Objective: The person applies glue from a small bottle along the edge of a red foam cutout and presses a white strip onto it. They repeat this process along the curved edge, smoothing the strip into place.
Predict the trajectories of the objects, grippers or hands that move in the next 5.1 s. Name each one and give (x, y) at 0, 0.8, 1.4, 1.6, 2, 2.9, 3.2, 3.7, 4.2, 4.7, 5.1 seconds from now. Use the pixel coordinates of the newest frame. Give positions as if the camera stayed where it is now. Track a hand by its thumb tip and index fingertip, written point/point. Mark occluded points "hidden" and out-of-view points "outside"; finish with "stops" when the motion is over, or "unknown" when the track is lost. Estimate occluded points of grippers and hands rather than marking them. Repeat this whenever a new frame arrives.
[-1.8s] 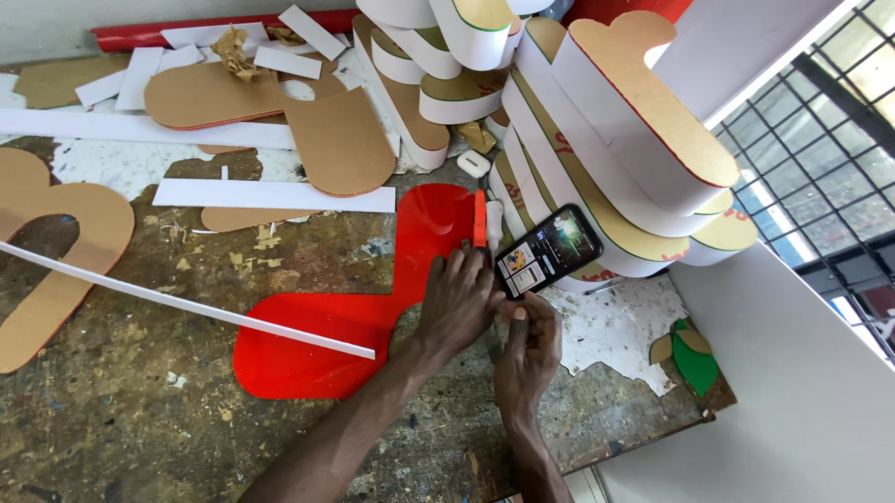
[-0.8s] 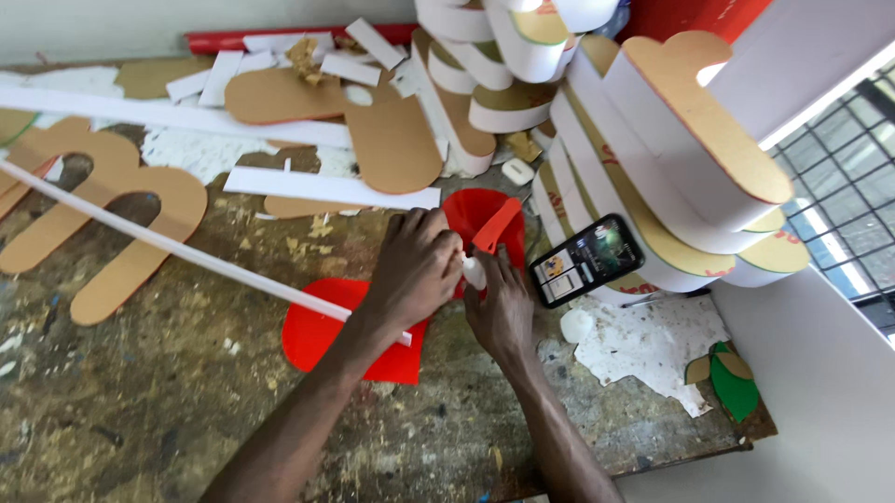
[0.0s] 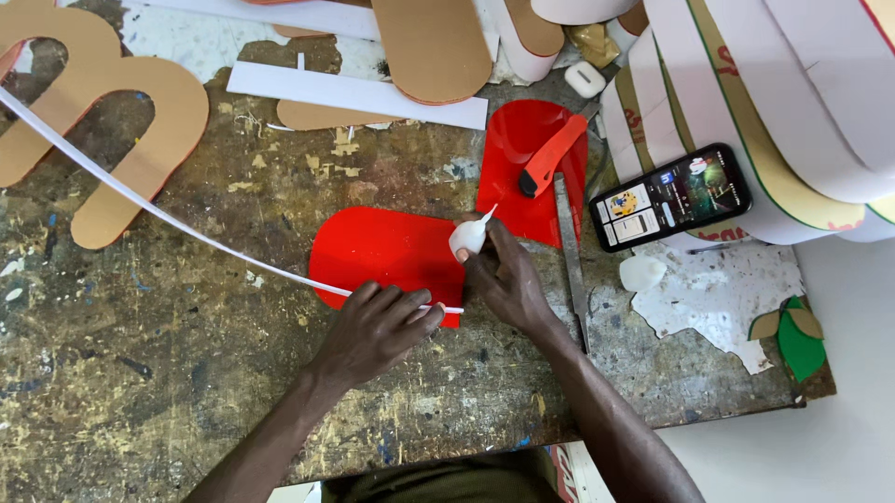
long flexible white strip: (203, 239) (226, 241) (223, 240) (217, 240) (211, 245) (242, 248) (226, 240) (214, 236) stops
left hand: (417, 321)/(438, 316) (424, 334)/(427, 333) (431, 331)/(429, 331) (429, 332)/(433, 330) (421, 331)/(435, 329) (421, 339)/(429, 332) (426, 336)/(425, 335) stops

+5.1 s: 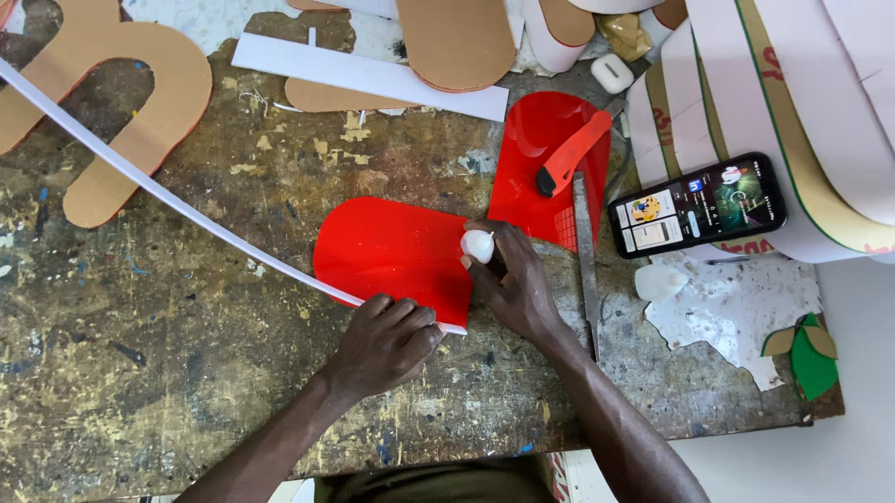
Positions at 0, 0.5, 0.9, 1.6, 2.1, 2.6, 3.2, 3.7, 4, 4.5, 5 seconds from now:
long flexible white strip: (210, 226) (212, 229) (210, 227) (127, 184) (144, 194) (124, 190) (184, 213) (226, 234) (229, 233) (252, 247) (257, 249)
short wide white strip: (371, 77) (371, 77) (371, 77) (364, 67) (454, 100) outside hidden hidden hidden hidden hidden
right hand: (466, 261)/(468, 229) (466, 259)/(468, 227) (468, 265)/(471, 227) (470, 123)/(475, 93) (571, 164)/(574, 144) (471, 113)/(476, 35) (488, 282)/(490, 214) (473, 262)/(472, 227) (472, 260)/(471, 233) (470, 261)/(470, 236) (473, 258)/(473, 228)

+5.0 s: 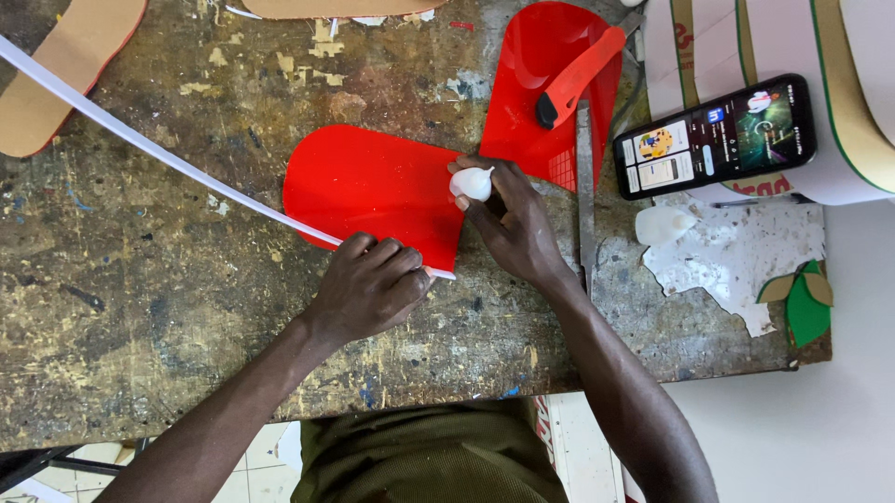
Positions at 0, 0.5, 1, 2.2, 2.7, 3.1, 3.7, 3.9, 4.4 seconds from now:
small white glue bottle: (471, 183) (473, 179) (473, 178) (472, 180) (472, 181) (514, 163) (517, 211) (510, 215) (508, 213)
long flexible white strip: (210, 182) (206, 182) (222, 189) (195, 173) (207, 175) (207, 175) (249, 186) (260, 190) (262, 192)
right hand: (459, 196)/(461, 161) (459, 196)/(462, 158) (461, 194)/(463, 154) (465, 192)/(463, 151) (460, 193)/(463, 148) (506, 184)/(510, 138) (508, 222)/(506, 199) (494, 223)/(499, 204) (490, 217)/(495, 200)

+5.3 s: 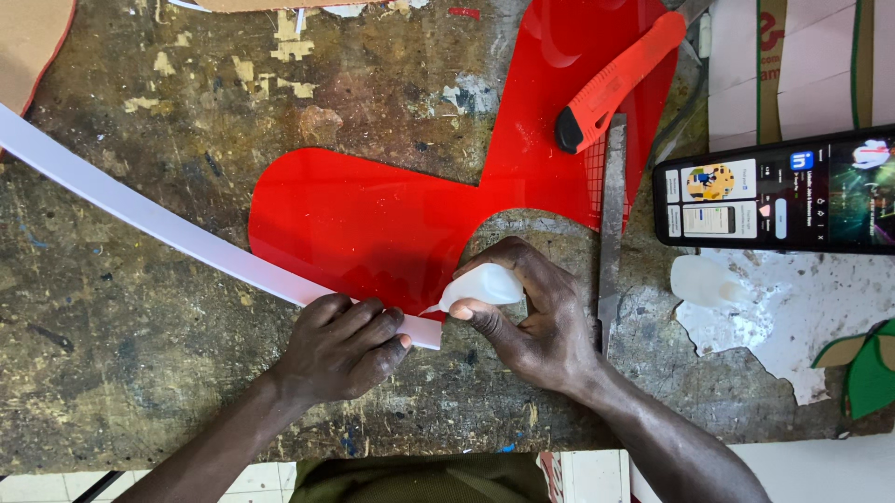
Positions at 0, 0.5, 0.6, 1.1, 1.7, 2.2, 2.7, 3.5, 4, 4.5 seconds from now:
small white glue bottle: (482, 286) (468, 290) (472, 286) (534, 233) (456, 156) (427, 104) stops
long flexible white strip: (203, 245) (202, 244) (203, 244) (166, 232) (60, 210) (33, 204) (51, 204) (91, 243) (84, 239) (78, 235)
right hand: (460, 297)/(463, 266) (445, 306)/(452, 268) (450, 303)/(456, 266) (501, 251)/(537, 208) (421, 186)/(458, 182) (464, 222)/(462, 198) (433, 311)/(429, 301) (433, 394)/(437, 362) (412, 379)/(441, 369) (423, 371)/(440, 355)

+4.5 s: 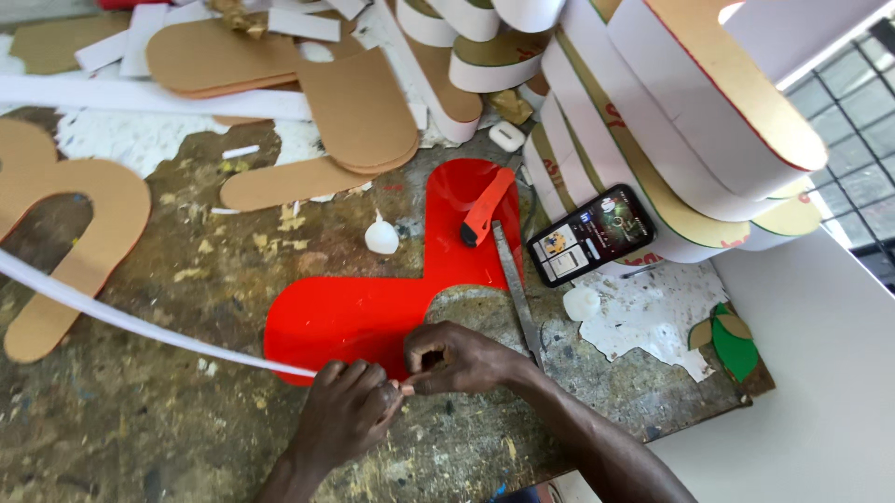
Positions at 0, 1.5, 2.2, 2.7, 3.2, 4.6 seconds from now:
long flexible white strip: (175, 340) (184, 333) (172, 333) (161, 335) (146, 332) (125, 351)
left hand: (397, 396)/(390, 390) (398, 390)/(394, 390) (398, 389)/(391, 392) (399, 394)/(392, 391) (394, 395)/(397, 386) (335, 393)/(327, 408)
right hand: (412, 393)/(421, 383) (409, 387)/(424, 378) (405, 391)/(427, 380) (405, 396)/(425, 381) (402, 397)/(430, 379) (388, 399)/(388, 381)

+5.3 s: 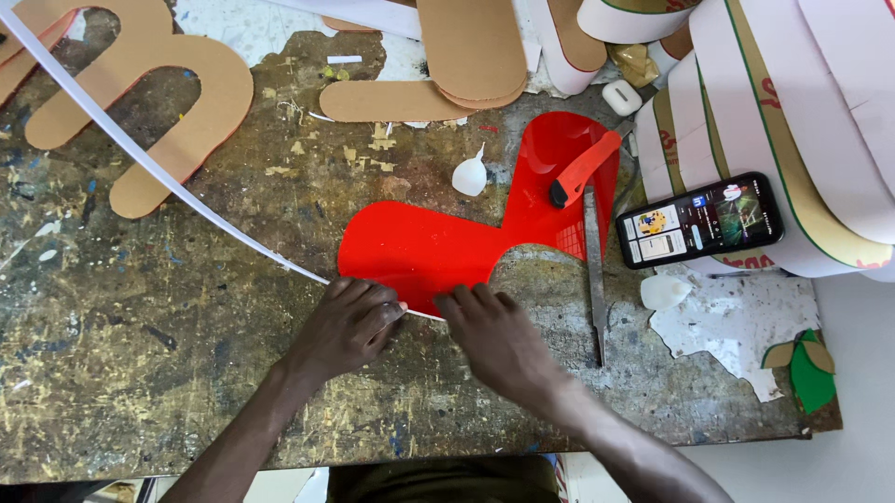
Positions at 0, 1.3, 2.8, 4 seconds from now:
small white glue bottle: (470, 176) (473, 255) (450, 275) (461, 266)
long flexible white strip: (224, 224) (228, 223) (246, 233) (247, 240)
left hand: (392, 320)/(396, 317) (382, 319)/(376, 319) (376, 323)/(385, 306) (376, 326)/(381, 307)
right hand: (466, 329)/(449, 308) (456, 256)/(470, 232) (429, 272)/(434, 263) (437, 261)/(449, 256)

